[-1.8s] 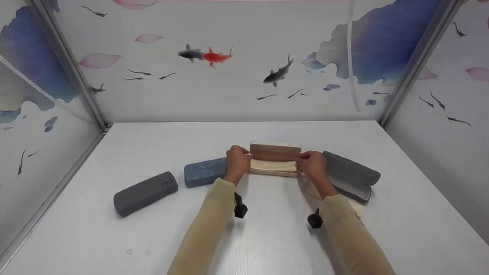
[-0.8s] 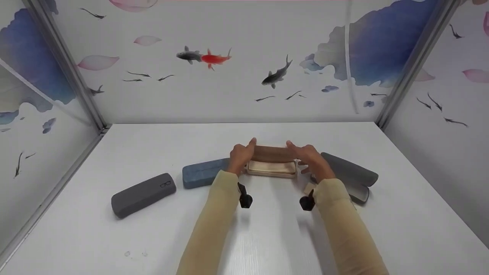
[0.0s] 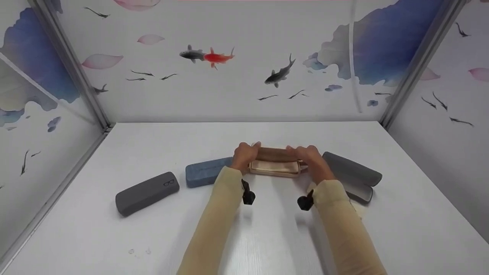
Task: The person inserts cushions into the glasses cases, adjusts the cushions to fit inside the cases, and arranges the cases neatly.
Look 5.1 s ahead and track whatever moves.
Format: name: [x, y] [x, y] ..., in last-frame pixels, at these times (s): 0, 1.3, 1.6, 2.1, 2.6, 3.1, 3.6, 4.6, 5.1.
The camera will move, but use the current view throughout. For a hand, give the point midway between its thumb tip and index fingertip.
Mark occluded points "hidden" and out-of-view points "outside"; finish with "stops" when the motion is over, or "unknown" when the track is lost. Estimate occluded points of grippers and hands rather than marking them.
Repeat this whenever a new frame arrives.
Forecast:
left hand: [258, 146] [261, 157] [259, 160] [261, 162] [259, 164] [256, 161] [266, 149] [306, 185] [312, 188]

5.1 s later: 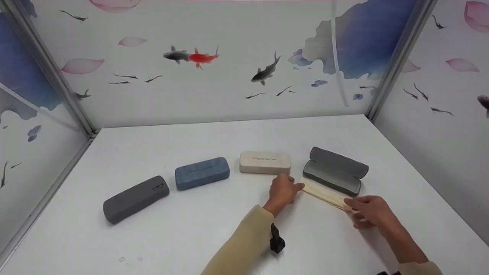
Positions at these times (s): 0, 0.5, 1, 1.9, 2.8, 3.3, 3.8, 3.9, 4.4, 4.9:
pale yellow folded cloth: [326, 196] [326, 195] [327, 195] [334, 172] [333, 176] stops
left hand: [302, 183] [303, 185] [305, 188] [314, 161] [313, 164] [312, 167] [310, 162] [310, 158] [313, 148] [319, 155]
right hand: [351, 201] [350, 207] [350, 208] [354, 180] [357, 182] [357, 184] [361, 183] [365, 180] [369, 163] [364, 168]

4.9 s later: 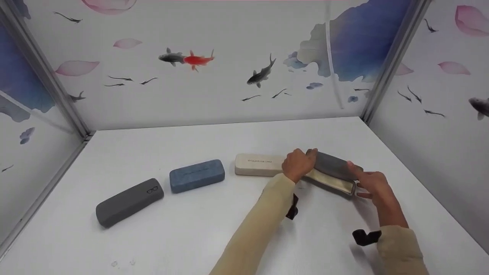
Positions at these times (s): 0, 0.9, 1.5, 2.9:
left hand: [314, 157] [314, 156] [313, 156] [310, 166]
right hand: [359, 169] [357, 172] [356, 177] [351, 186]

